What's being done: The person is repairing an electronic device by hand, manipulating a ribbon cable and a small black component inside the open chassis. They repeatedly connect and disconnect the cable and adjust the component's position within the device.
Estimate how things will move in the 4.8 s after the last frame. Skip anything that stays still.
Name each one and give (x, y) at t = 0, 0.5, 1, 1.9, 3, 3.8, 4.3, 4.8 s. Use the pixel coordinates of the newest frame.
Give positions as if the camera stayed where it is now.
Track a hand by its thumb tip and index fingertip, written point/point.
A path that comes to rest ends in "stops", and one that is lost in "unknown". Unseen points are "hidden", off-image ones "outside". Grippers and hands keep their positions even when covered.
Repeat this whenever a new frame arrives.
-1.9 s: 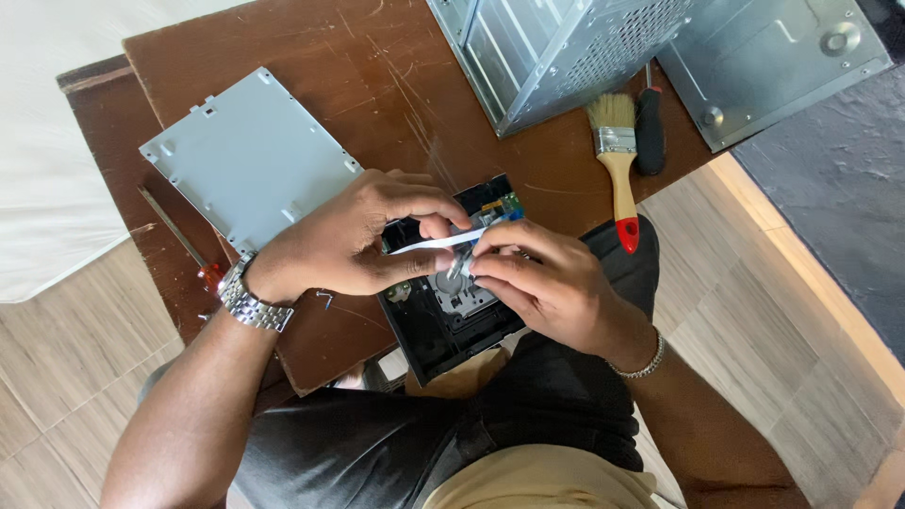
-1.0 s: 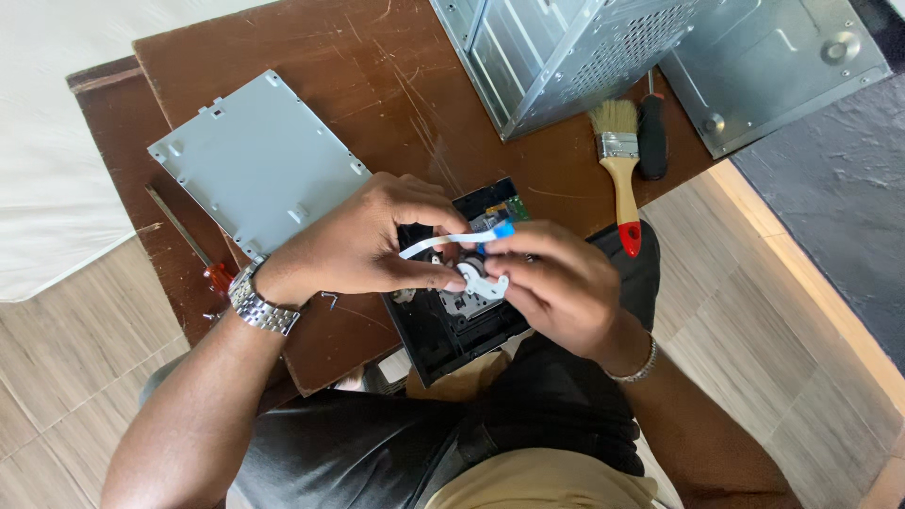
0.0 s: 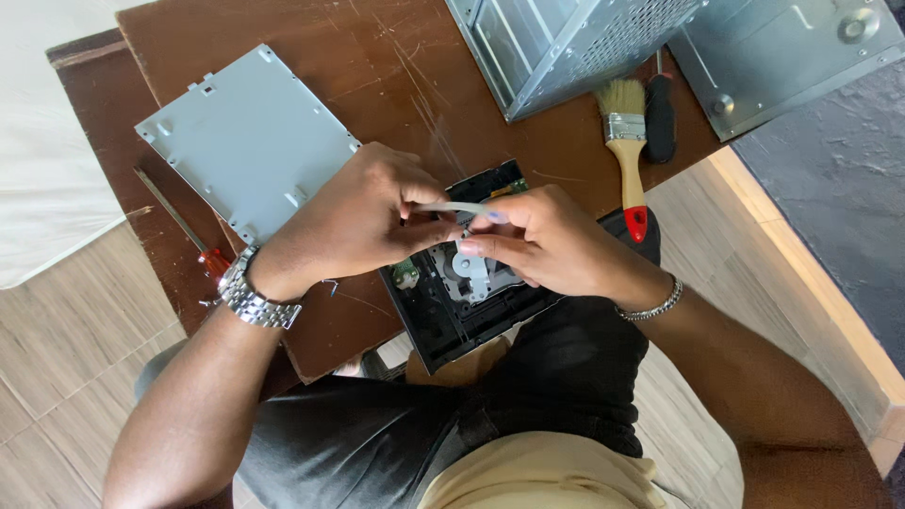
white ribbon cable with blue tip: (452, 206) (442, 210) (451, 208) (410, 172) (381, 234) (460, 188) (453, 187) (439, 187)
open black optical drive chassis: (468, 276) (468, 276) (468, 276) (468, 276) (468, 276) (483, 257) stops
left hand: (461, 234)/(458, 233) (442, 238)/(401, 245) (448, 229)/(410, 245) (437, 232)/(431, 235) (334, 217)/(263, 203) (513, 320)/(477, 300) (508, 325)/(476, 294) (504, 324)/(476, 297)
right hand: (463, 251)/(475, 257) (453, 249)/(488, 261) (486, 279)/(467, 247) (478, 278)/(471, 257) (544, 269)/(533, 257) (483, 270)/(467, 245) (482, 276)/(446, 230) (488, 278)/(445, 231)

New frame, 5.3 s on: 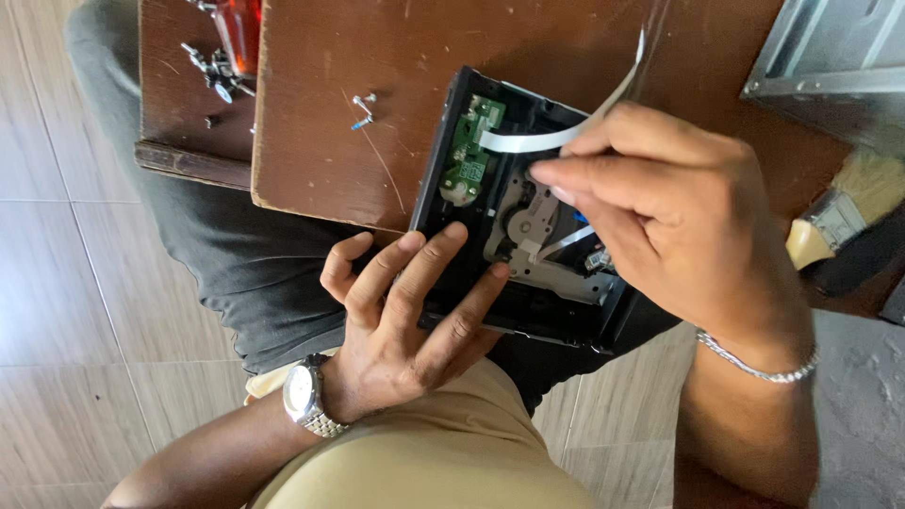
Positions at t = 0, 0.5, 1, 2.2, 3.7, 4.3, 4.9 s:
white ribbon cable with blue tip: (583, 129) (592, 134) (593, 137) (593, 137) (575, 172) stops
left hand: (507, 317)/(502, 275) (505, 332)/(502, 278) (503, 323)/(503, 279) (521, 340)/(503, 285) (488, 348)/(471, 303) (474, 333)/(435, 261) (472, 338)/(429, 274)
right hand: (555, 176)/(538, 169) (543, 180)/(541, 172) (538, 190)/(545, 173) (547, 188)/(548, 180) (568, 265)/(580, 234) (546, 253)/(549, 222) (586, 285)/(604, 249)

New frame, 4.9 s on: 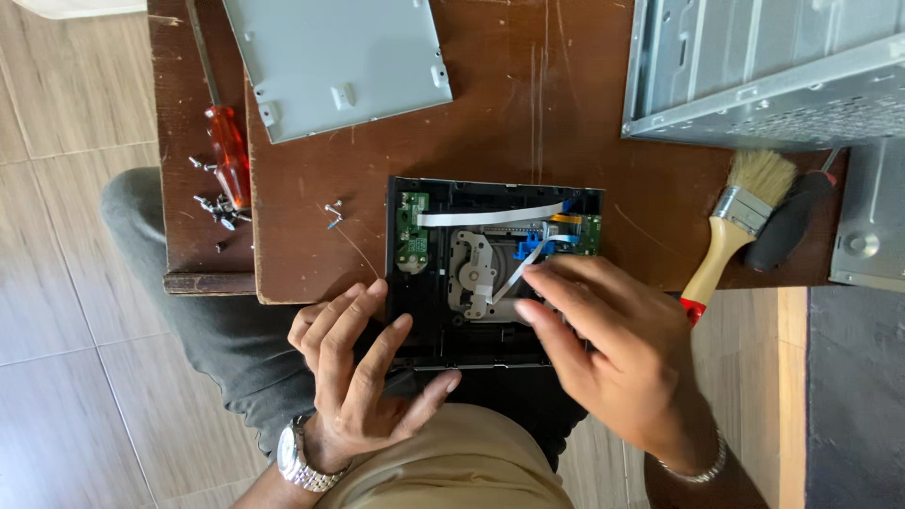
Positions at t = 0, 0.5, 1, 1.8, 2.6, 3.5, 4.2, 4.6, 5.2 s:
spindle motor on metal bracket: (477, 276) (485, 272) (487, 273) (462, 270) (470, 265) (469, 275) (470, 319) (495, 333) (484, 334)
left hand: (455, 374)/(405, 324) (447, 368)/(407, 323) (455, 371)/(417, 325) (446, 365)/(419, 320) (441, 367)/(421, 323) (436, 369)/(423, 324) (466, 337)/(456, 303) (508, 395)/(472, 324) (459, 333)/(457, 293)
right hand: (527, 303)/(529, 271) (473, 279)/(487, 228) (495, 293)/(507, 289) (485, 317)/(481, 302) (478, 281)/(473, 241) (482, 293)/(471, 252) (500, 322)/(465, 326) (496, 351)/(514, 301) (490, 361)/(518, 333)

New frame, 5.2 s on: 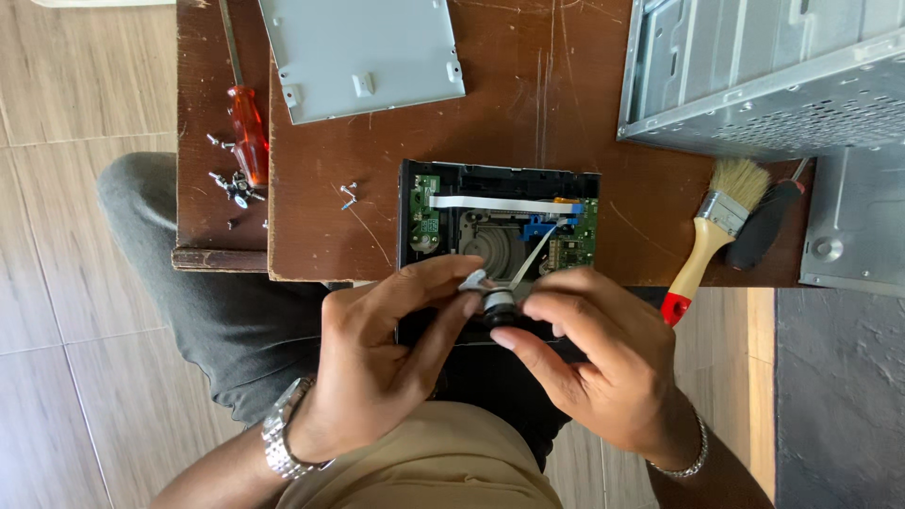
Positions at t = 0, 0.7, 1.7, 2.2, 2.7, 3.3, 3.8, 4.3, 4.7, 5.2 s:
spindle motor on metal bracket: (496, 303) (526, 282) (523, 236) (506, 270) (493, 257) (494, 257) (495, 263) (498, 267) stops
left hand: (472, 303)/(472, 264) (505, 281)/(511, 266) (502, 199)/(500, 191) (498, 229)/(505, 218) (487, 317)/(461, 280) (494, 288)/(476, 274) (503, 298)/(471, 268) (505, 317)/(476, 272) (509, 331)/(485, 278) (505, 321)/(480, 272)
right hand: (500, 332)/(527, 305) (575, 288)/(563, 309) (517, 290)/(552, 213) (508, 290)/(511, 254) (493, 277)/(506, 243) (496, 281)/(502, 246) (498, 296)/(487, 242) (504, 315)/(496, 244) (506, 298)/(501, 249) (505, 315)/(496, 241)

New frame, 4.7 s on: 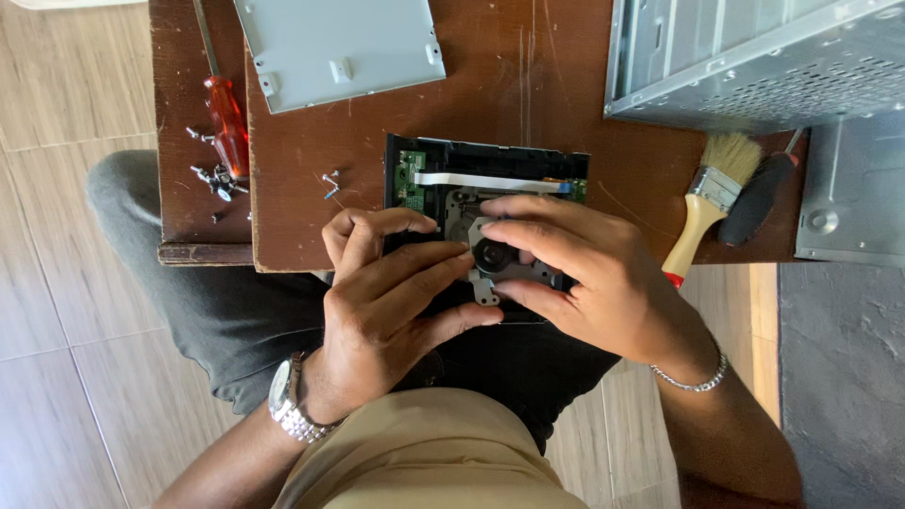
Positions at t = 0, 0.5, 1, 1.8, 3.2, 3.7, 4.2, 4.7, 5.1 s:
spindle motor on metal bracket: (491, 254) (491, 250) (491, 240) (491, 233) (508, 241) (518, 234) (522, 220) (493, 248) (472, 238)
left hand: (498, 314)/(472, 262) (494, 304)/(467, 255) (493, 304)/(466, 247) (496, 289)/(468, 248) (499, 270)/(489, 233) (505, 266)/(491, 211) (506, 246)/(500, 193) (433, 240)/(419, 210) (382, 225)/(377, 212)
right hand: (496, 281)/(488, 231) (496, 298)/(482, 223) (502, 260)/(485, 214) (479, 292)/(485, 213) (488, 280)/(501, 206) (505, 255)/(523, 203) (494, 267)/(521, 191) (475, 300)/(491, 221) (463, 281)/(473, 211)

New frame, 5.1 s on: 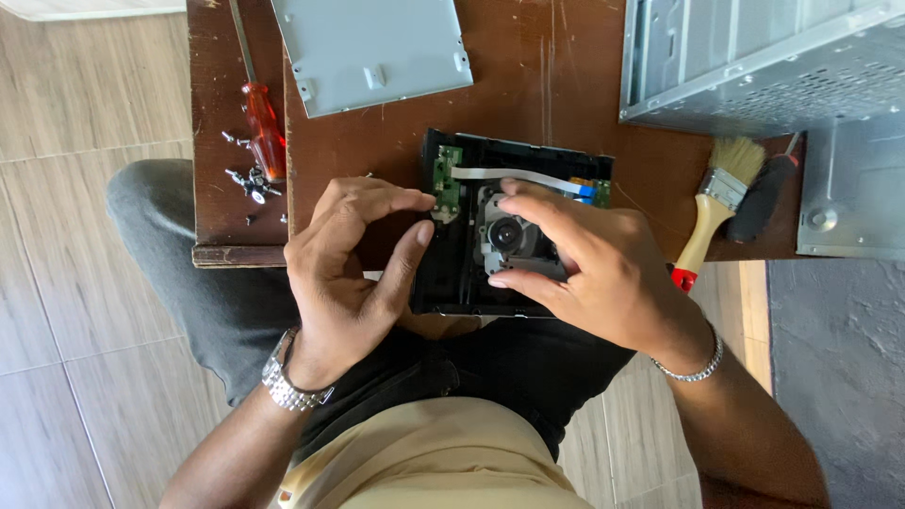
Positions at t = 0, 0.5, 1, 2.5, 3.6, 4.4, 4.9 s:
spindle motor on metal bracket: (503, 235) (498, 227) (500, 217) (504, 218) (511, 210) (506, 202) (517, 214)
left hand: (426, 220)/(422, 207) (421, 221)/(415, 197) (499, 294)/(492, 239) (496, 314)/(491, 290) (504, 317)/(493, 279) (528, 274)/(501, 227) (519, 260)/(503, 227)
right hand: (493, 277)/(507, 208) (486, 274)/(509, 181) (494, 254)/(506, 188) (507, 245)/(509, 205) (513, 229)/(502, 211) (521, 222)/(524, 200) (537, 233)/(513, 206)

